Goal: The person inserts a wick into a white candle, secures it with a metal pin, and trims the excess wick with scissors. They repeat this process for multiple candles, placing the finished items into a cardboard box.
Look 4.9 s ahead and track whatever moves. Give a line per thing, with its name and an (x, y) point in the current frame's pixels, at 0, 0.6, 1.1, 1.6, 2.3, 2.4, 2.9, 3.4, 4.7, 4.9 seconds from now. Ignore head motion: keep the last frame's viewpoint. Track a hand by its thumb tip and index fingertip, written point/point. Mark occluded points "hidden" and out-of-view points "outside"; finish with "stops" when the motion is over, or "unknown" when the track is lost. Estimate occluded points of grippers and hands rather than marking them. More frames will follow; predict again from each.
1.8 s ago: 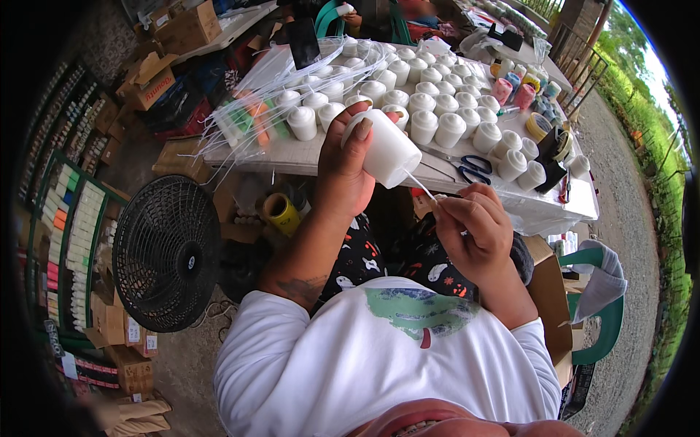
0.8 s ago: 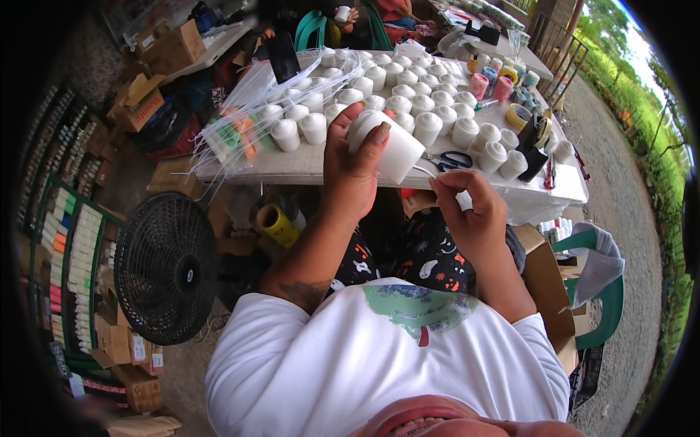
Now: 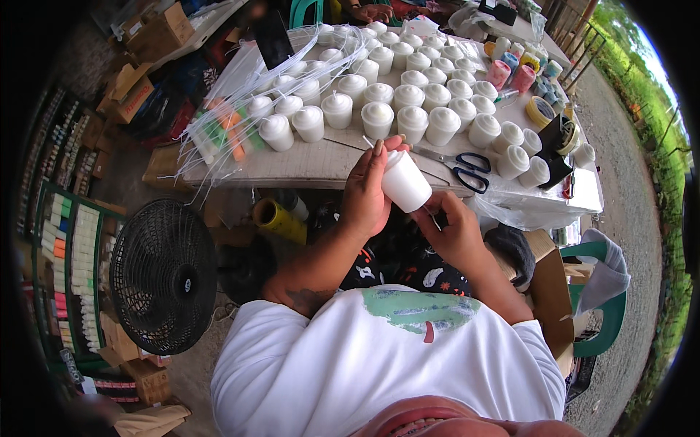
white candle: (404, 181) (411, 218) (430, 274) (398, 227) (389, 205) (389, 208) (354, 204) (344, 206) (393, 196) (396, 193)
white wick string: (433, 220) (386, 180) (331, 260) (348, 228) (361, 242) (363, 244) (373, 255) (374, 246) hidden hidden
blue-handled scissors: (455, 166) (455, 166) (455, 166) (455, 166) (455, 166) (455, 166) (455, 166) (454, 162) (512, 216) (487, 207)
left hand: (379, 150)/(398, 143) (381, 173)/(403, 175) (240, 217)/(260, 213) (324, 235)/(272, 187) (393, 243)/(377, 172) (397, 244)/(379, 169) (377, 226)/(358, 184) (367, 232)/(352, 189) (407, 215)/(394, 176) (407, 207)/(395, 169)
right hand: (415, 219)/(427, 205) (397, 246)/(416, 202) (430, 300)/(434, 258) (400, 262)/(408, 206) (384, 243)/(401, 184) (383, 243)/(398, 185) (451, 172)/(454, 153) (479, 175)/(474, 160) (476, 238)/(489, 202) (454, 229)/(461, 199)

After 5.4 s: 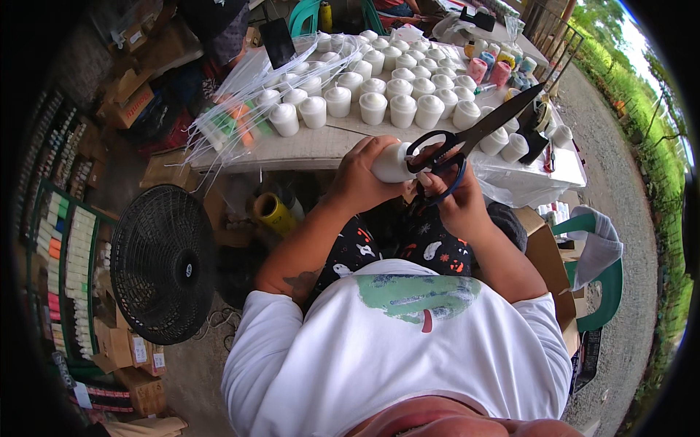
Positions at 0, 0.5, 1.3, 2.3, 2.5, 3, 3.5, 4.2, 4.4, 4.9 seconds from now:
white candle: (393, 162) (340, 138) (356, 123) (356, 123) (356, 123) (338, 129) (296, 119) stops
white wick string: hidden hidden (345, 104) (289, 166) (327, 116) (329, 120) (347, 141) (379, 179) (378, 164) (397, 175)
blue-handled scissors: (466, 142) (444, 214) (383, 156) (449, 166) (467, 185) (441, 159) (428, 141) stops
left hand: (400, 178)/(391, 142) (331, 157)/(331, 125) (342, 105)/(337, 102) (327, 140)/(321, 127) (361, 149)/(340, 111) (346, 146)/(327, 115) (309, 136)/(286, 109) (360, 142)/(356, 125) (325, 135)/(316, 118) (309, 144)/(315, 131)
right hand: (435, 179)/(440, 153) (438, 237)/(438, 229) (393, 154)/(368, 192) (439, 187)/(443, 188) (455, 205)/(459, 198) (455, 181)/(457, 162) (446, 153)/(446, 139) (390, 213)/(388, 223) (431, 192)/(419, 205) (467, 203)/(461, 198)

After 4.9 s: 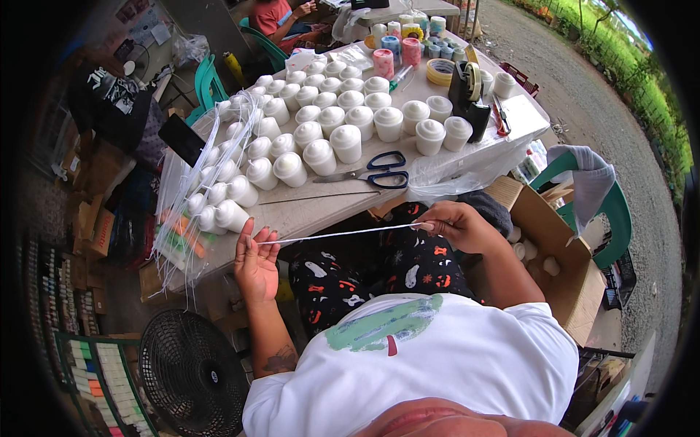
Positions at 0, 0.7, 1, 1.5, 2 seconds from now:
white wick string: (341, 234) (570, 185) (560, 152) (391, 94) (413, 60)
left hand: (248, 240)/(249, 222) (354, 256)/(356, 242) (354, 271)/(349, 258) (361, 274)/(357, 264) (343, 287)/(341, 273)
right hand: (426, 228)/(417, 225) (566, 187)/(568, 184) (557, 157)/(566, 156) (401, 100)/(397, 89) (413, 73)/(418, 55)

